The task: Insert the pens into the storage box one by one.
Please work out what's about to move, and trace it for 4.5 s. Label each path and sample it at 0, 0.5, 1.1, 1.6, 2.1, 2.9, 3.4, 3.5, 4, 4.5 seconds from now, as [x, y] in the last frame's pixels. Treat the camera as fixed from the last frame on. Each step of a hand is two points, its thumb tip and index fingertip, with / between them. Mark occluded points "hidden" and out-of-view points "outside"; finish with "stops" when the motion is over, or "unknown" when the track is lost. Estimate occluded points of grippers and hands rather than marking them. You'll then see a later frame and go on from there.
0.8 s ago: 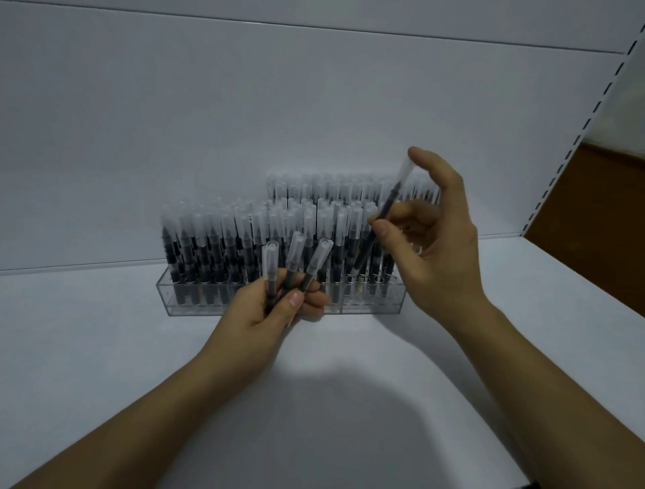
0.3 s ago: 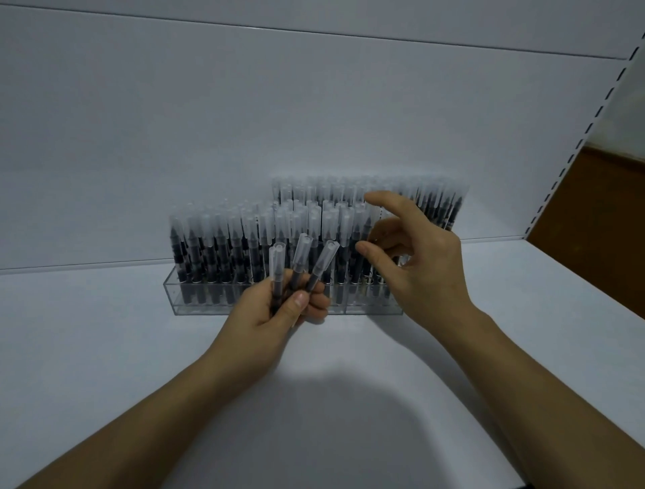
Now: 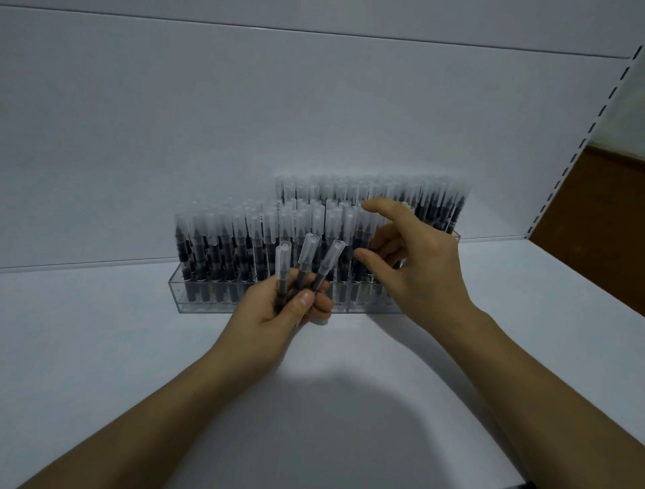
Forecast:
black pen with translucent cap: [317, 282] [326, 279] [399, 226] [399, 232] [382, 249] [375, 256] hidden hidden hidden hidden
black pen with translucent cap: [300, 280] [305, 280] [307, 282] [322, 281] [327, 281] [330, 281] [353, 262] [377, 248] [412, 235] [393, 252]
black pen with translucent cap: [282, 290] [286, 292] [290, 284] [304, 281] [309, 281] [306, 278] [307, 276] [311, 280] [325, 289] [329, 294]
left hand: [307, 293]/[322, 292] [311, 292]/[326, 290] [301, 299]/[302, 296] [309, 291]/[321, 294] [312, 300]/[321, 293] [310, 294]/[320, 288] [314, 283]/[329, 274] [312, 287]/[329, 273] [313, 301]/[338, 276] [316, 304]/[337, 291]
right hand: [358, 250]/[363, 204] [338, 265]/[347, 229] [423, 196]/[447, 169] [410, 207]/[428, 183] [385, 229]/[397, 204] [384, 227]/[392, 212] [385, 226]/[400, 209] [415, 207]/[430, 193] [439, 193]/[449, 178] [400, 221]/[406, 205]

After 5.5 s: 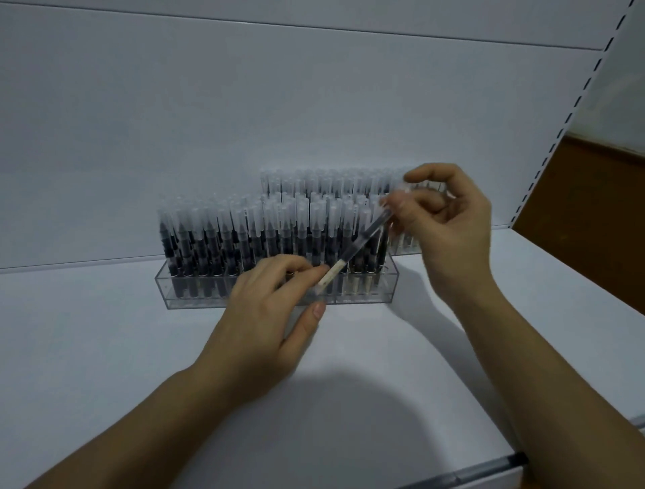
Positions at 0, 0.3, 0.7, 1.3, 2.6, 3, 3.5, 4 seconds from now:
black pen with translucent cap: [356, 247] [410, 224] [407, 227] [386, 248] hidden hidden hidden hidden
clear plastic storage box of pens: [277, 283] [277, 283] [277, 283] [277, 283] [189, 289] [152, 278] [151, 262] [144, 261]
left hand: [318, 302]/[324, 269] [320, 318]/[322, 276] [320, 318]/[321, 276] [318, 320]/[320, 274] [67, 294]/[60, 266] [32, 278]/[9, 256] [56, 275]/[45, 257] [205, 293]/[202, 266]
right hand: [392, 199]/[406, 182] [434, 178]/[444, 168] [420, 185]/[428, 176] [385, 216]/[392, 205] [294, 285]/[308, 269] [255, 269]/[268, 254] [256, 248]/[270, 251] [270, 252]/[285, 256]

